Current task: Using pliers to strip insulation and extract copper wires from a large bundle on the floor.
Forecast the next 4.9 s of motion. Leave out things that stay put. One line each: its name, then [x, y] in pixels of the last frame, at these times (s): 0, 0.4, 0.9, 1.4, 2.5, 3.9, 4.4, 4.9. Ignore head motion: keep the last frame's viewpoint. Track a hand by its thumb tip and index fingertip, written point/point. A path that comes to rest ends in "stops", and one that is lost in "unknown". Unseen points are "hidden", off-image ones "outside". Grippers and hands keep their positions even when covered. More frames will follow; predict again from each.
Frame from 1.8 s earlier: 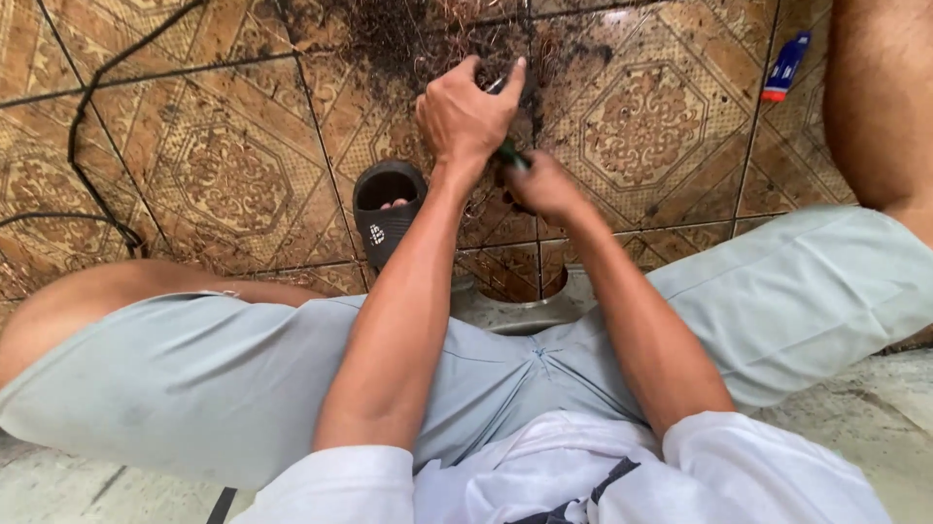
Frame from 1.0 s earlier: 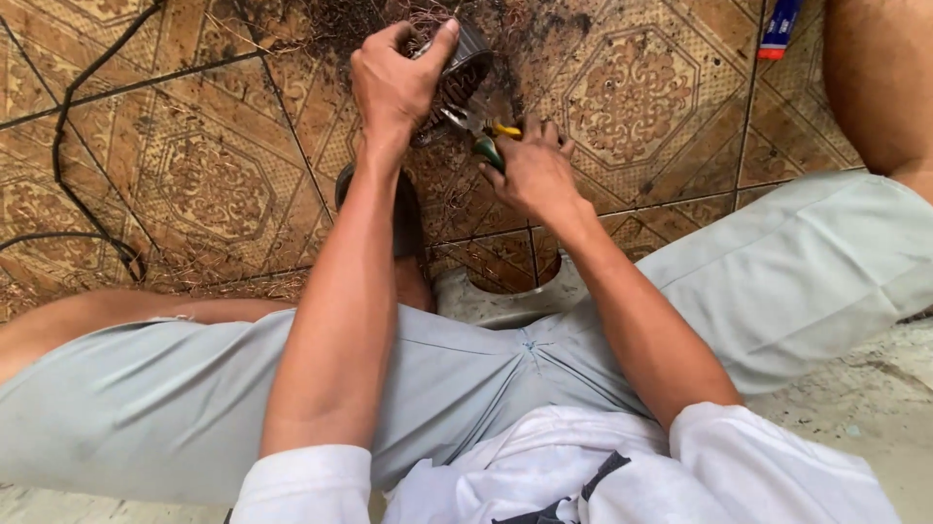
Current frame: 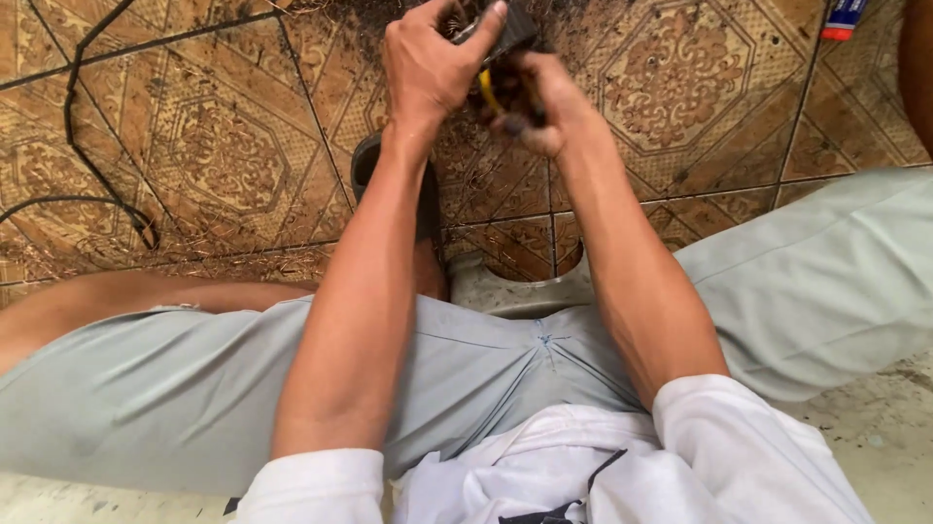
green and yellow handled pliers: [496, 87] [504, 91] [516, 85] [527, 83] [485, 127] [530, 120] [525, 108] [513, 119]
metal motor stator with copper windings: [497, 32] [495, 34] [483, 25] hidden [468, 38] [464, 15] [464, 17] [470, 10]
left hand: [500, 4]/[473, 4] [501, 4]/[470, 12] outside unknown
right hand: [498, 64]/[502, 80] [508, 65]/[496, 75] [510, 112]/[531, 126] [518, 116]/[528, 122] [488, 116]/[492, 133] [528, 154]/[534, 131] [544, 147]/[536, 122] [544, 163]/[521, 131]

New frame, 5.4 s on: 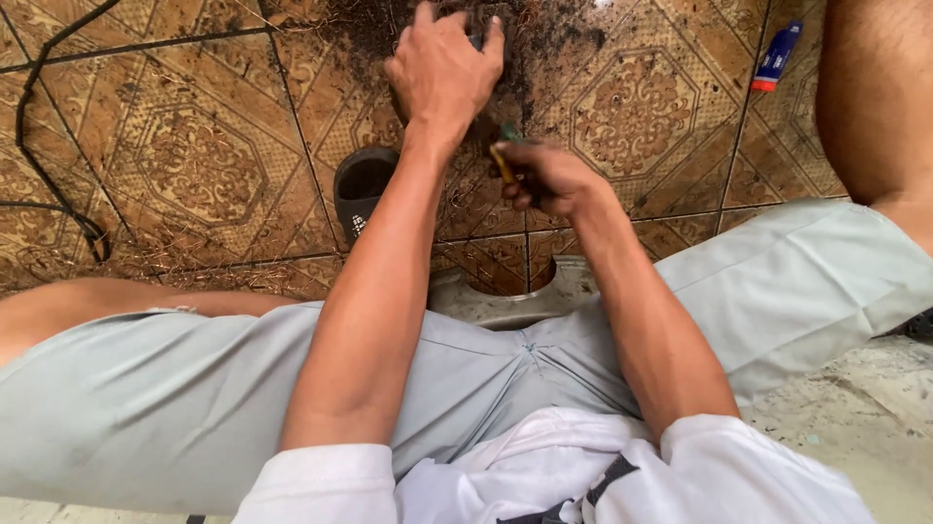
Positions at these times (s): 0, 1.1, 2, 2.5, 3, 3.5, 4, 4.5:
green and yellow handled pliers: [503, 150] [525, 120] [486, 119] [494, 149] [497, 138] [509, 144] [501, 153] [483, 158]
metal motor stator with copper windings: [472, 55] [487, 64] [491, 70] [492, 75] stops
left hand: [495, 26]/[462, 24] [493, 20]/[463, 41] [492, 27]/[464, 46] [501, 37]/[477, 43] [501, 44]/[474, 33] [496, 39]/[470, 34] [491, 38]/[476, 37] [493, 37]/[467, 35]
right hand: [498, 159]/[498, 162] [517, 150]/[519, 150] [510, 159]/[498, 130] [502, 154]/[501, 153] [495, 169]/[501, 158] [508, 180]/[507, 157] [509, 189]/[502, 156] [495, 156]/[492, 166]

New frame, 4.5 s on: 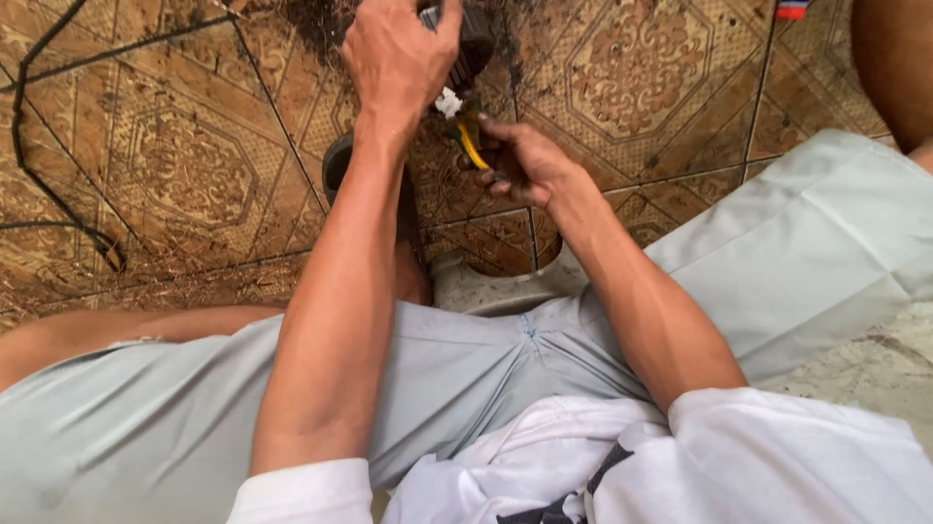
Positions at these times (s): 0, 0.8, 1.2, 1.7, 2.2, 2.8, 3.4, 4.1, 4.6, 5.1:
green and yellow handled pliers: [464, 130] [466, 114] [482, 127] [501, 138] [482, 142] [470, 128] [484, 132] [476, 125] [471, 131] [479, 126]
metal motor stator with copper windings: [456, 39] [450, 37] [465, 54] [466, 52] [464, 55] [458, 52] [466, 55] stops
left hand: outside outside [463, 1]/[431, 5] [463, 1]/[431, 3] [467, 9]/[444, 28] [455, 5]/[425, 7] [462, 9]/[429, 10] [466, 12]/[432, 10] [474, 14]/[440, 12] [472, 10]/[444, 22]
right hand: [475, 127]/[475, 137] [461, 144]/[474, 138] [487, 145]/[476, 136] [498, 178]/[498, 137] [494, 173]/[493, 170] [470, 163]/[484, 163] [505, 178]/[488, 152] [491, 133]/[499, 145] [482, 167]/[493, 172] [482, 141]/[480, 145]

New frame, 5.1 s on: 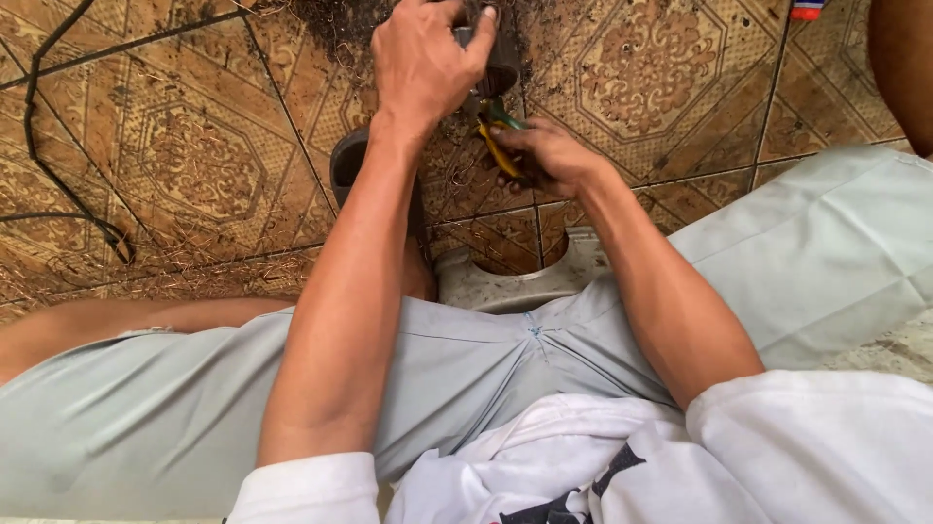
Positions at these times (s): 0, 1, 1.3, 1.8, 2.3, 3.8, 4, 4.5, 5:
green and yellow handled pliers: [494, 127] [519, 131] [512, 129] [508, 93] [522, 150] [470, 109] [478, 103] [474, 130] [469, 118]
metal motor stator with copper windings: [484, 58] [478, 54] [483, 53] [484, 56] [487, 61] [457, 32] [455, 23] [456, 32] [454, 21]
left hand: [491, 12]/[462, 23] outside outside/[453, 6] [488, 22]/[470, 42] [487, 3]/[471, 22] outside/[444, 39] outside/[442, 40] outside/[433, 48] outside/[440, 43]
right hand: [497, 142]/[495, 146] [569, 179]/[518, 129] [556, 174]/[518, 138] [486, 113]/[499, 108] [510, 180]/[528, 150] [478, 91]/[469, 112] [492, 73]/[489, 107] [464, 99]/[464, 126] [477, 105]/[492, 131]

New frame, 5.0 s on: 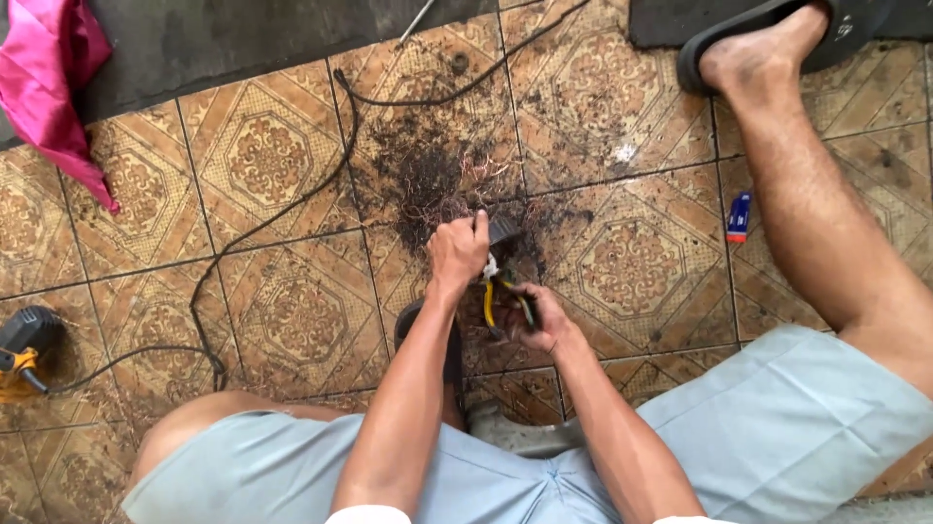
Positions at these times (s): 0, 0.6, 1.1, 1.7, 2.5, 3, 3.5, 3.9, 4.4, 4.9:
green and yellow handled pliers: [500, 291] [499, 286] [498, 281] [494, 294] [491, 294] [498, 314] [531, 305] [517, 282] [481, 296] [507, 306]
right hand: [506, 284]/[516, 300] [508, 284]/[513, 291] [507, 281]/[518, 293] [490, 307]/[492, 312] [484, 326]/[499, 325] [497, 331]/[500, 341] [528, 315]/[530, 313] [517, 295]/[517, 294] [477, 311]/[480, 311] [507, 321]/[503, 323]

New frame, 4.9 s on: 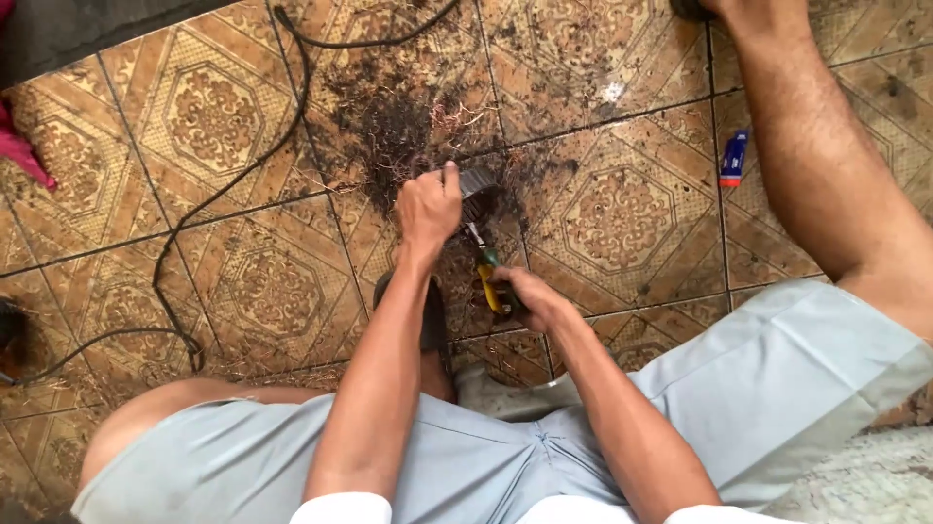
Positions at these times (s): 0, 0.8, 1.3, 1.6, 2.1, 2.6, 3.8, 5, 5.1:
green and yellow handled pliers: [488, 266] [487, 250] [487, 257] [491, 247] [487, 243] [481, 239] [489, 235] [504, 257] [498, 260]
right hand: [488, 282]/[485, 284] [482, 271]/[486, 282] [486, 270]/[484, 272] [493, 263]/[494, 257] [477, 269]/[485, 262] [472, 275]/[485, 267] [487, 233]/[490, 245] [505, 262]/[496, 264] [501, 264]/[500, 267]

